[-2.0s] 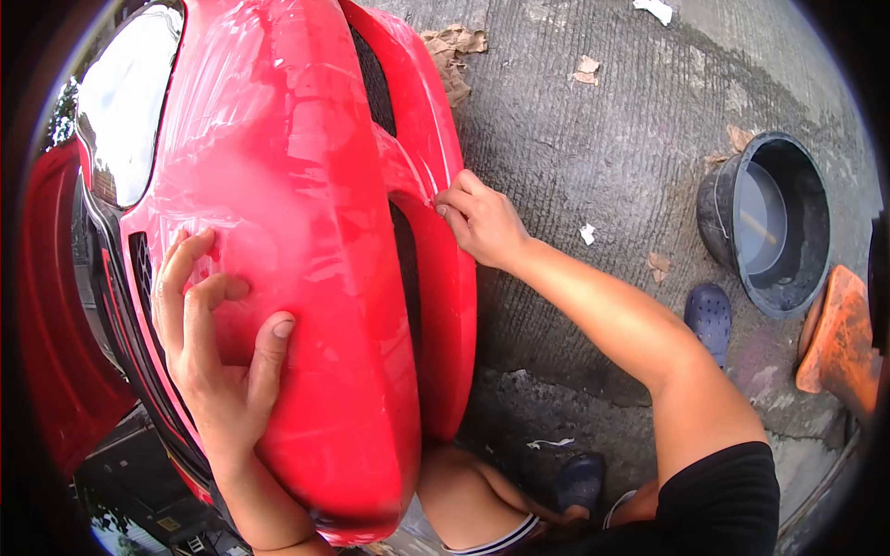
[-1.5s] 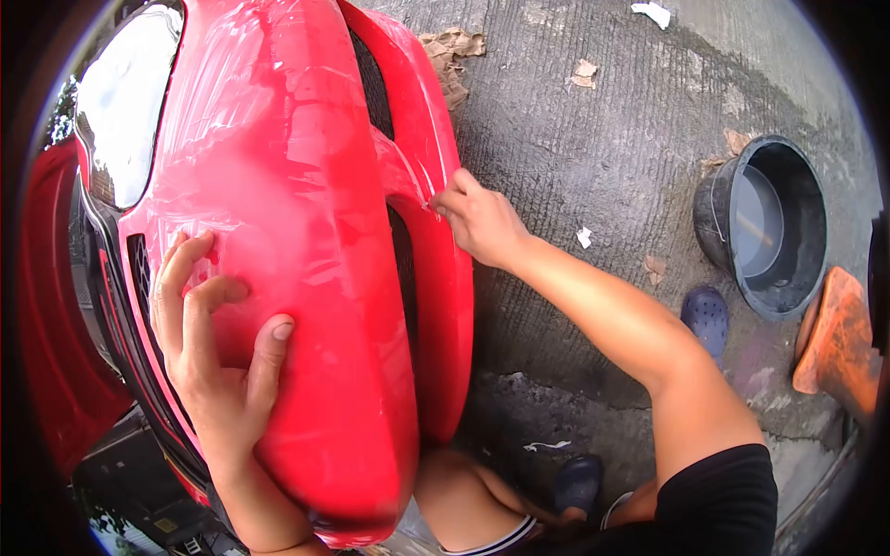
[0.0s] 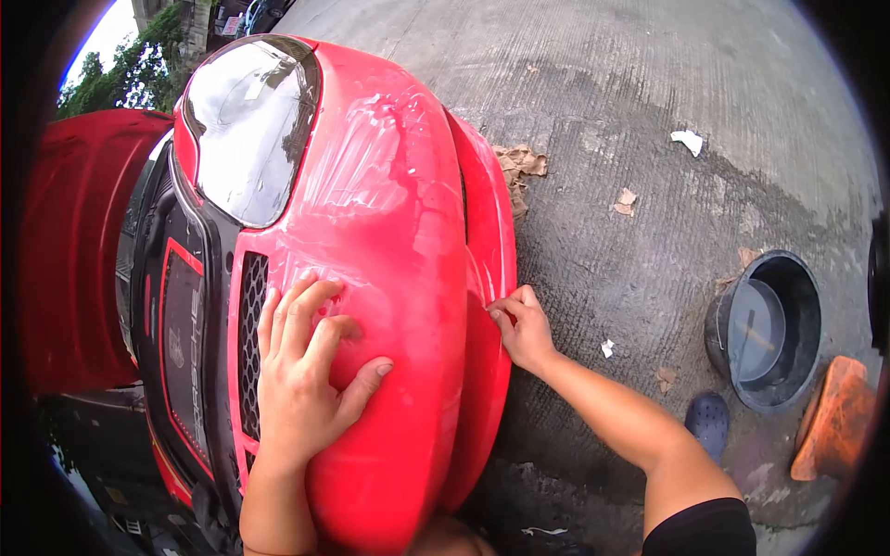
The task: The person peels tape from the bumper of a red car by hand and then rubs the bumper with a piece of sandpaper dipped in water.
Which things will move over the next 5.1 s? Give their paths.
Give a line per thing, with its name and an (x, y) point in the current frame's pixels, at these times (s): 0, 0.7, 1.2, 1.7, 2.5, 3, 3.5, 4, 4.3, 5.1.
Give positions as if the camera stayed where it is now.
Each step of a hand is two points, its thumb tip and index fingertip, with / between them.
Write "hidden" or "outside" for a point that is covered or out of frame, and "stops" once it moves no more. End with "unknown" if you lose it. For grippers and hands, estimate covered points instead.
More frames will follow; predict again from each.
thin strip of tape: hidden (486, 294) (487, 299) (489, 308) (492, 306) (488, 303) (486, 303) (486, 307) (497, 309) (496, 313)

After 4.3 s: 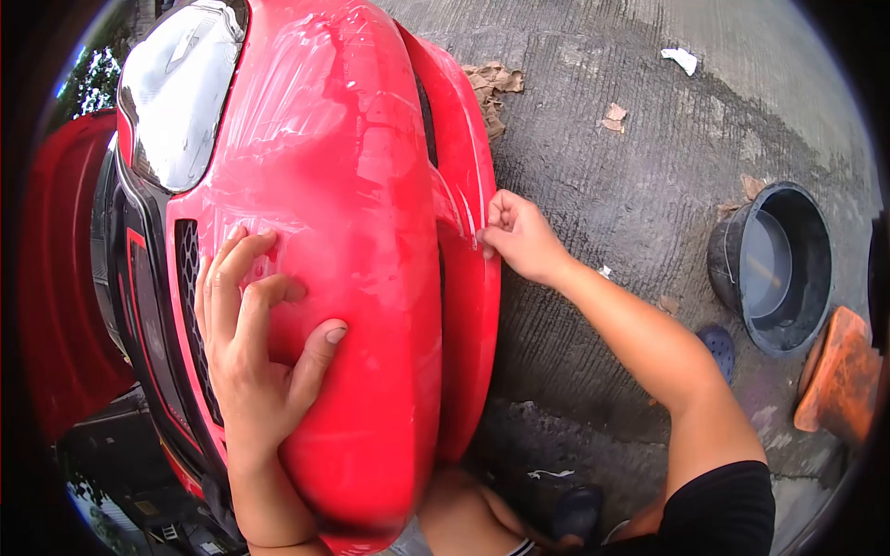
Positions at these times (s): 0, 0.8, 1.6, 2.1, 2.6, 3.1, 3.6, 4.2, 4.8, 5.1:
right hand: (482, 224)/(489, 226) (507, 191)/(503, 208) (480, 240)/(481, 221) (479, 242)/(482, 226) (479, 238)/(482, 222) (481, 240)/(481, 223) (478, 237)/(481, 222) (478, 236)/(482, 222) (481, 243)/(477, 233) (482, 243)/(476, 235)

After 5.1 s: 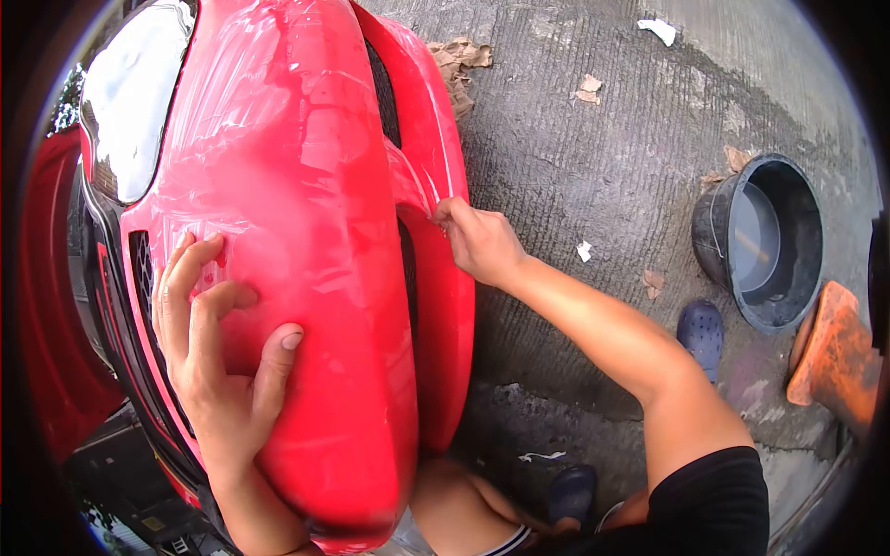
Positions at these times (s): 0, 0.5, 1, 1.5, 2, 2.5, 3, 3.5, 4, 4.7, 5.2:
right hand: (451, 225)/(444, 217) (447, 225)/(445, 212) (432, 220)/(432, 202) (431, 226)/(432, 204) (429, 228)/(433, 201) (431, 224)/(434, 204) (432, 222)/(434, 206) (435, 225)/(436, 208) (426, 224)/(440, 208) (431, 222)/(438, 209) (435, 218)/(437, 208)

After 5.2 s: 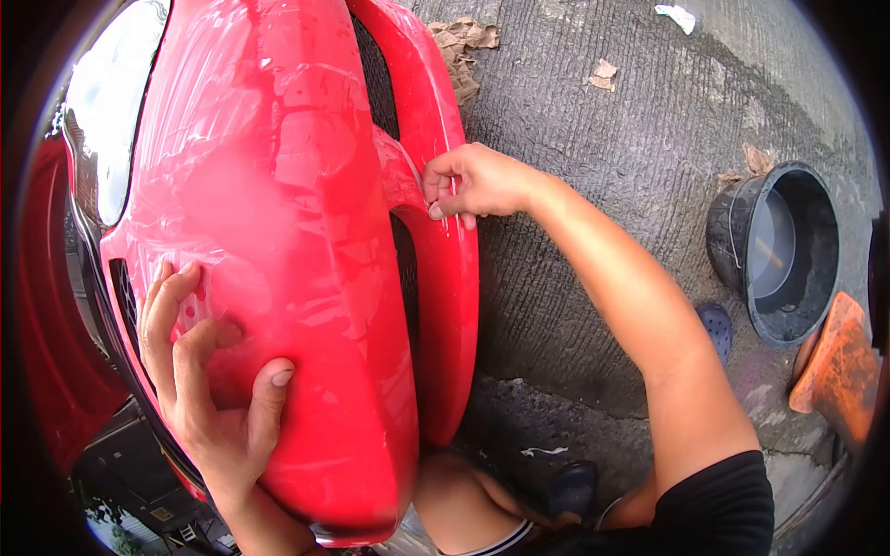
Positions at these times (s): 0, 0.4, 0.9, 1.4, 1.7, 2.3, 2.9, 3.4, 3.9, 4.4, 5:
right hand: (436, 218)/(439, 206) (429, 220)/(436, 206) (435, 210)/(434, 205) (436, 209)/(439, 205) (438, 207)/(440, 205) (435, 213)/(440, 185) (434, 215)/(443, 196) (431, 214)/(444, 204) (431, 215)/(439, 203) (429, 219)/(444, 207) (427, 211)/(447, 210)

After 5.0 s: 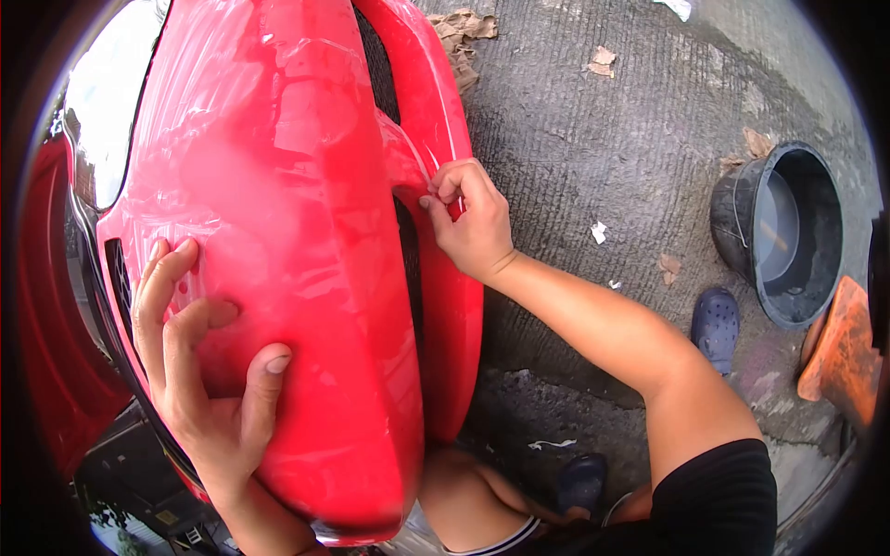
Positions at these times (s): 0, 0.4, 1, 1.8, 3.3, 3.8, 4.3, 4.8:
thin strip of tape: (427, 193) (429, 197) (430, 201) (431, 204) (432, 197) (444, 175) hidden hidden
right hand: (430, 193)/(450, 190) (432, 199)/(448, 193) (441, 198)/(449, 198) (445, 206)/(449, 206) (434, 207)/(445, 186) (452, 162)/(462, 151) (799, 157)/(797, 149) (772, 186)/(766, 179)

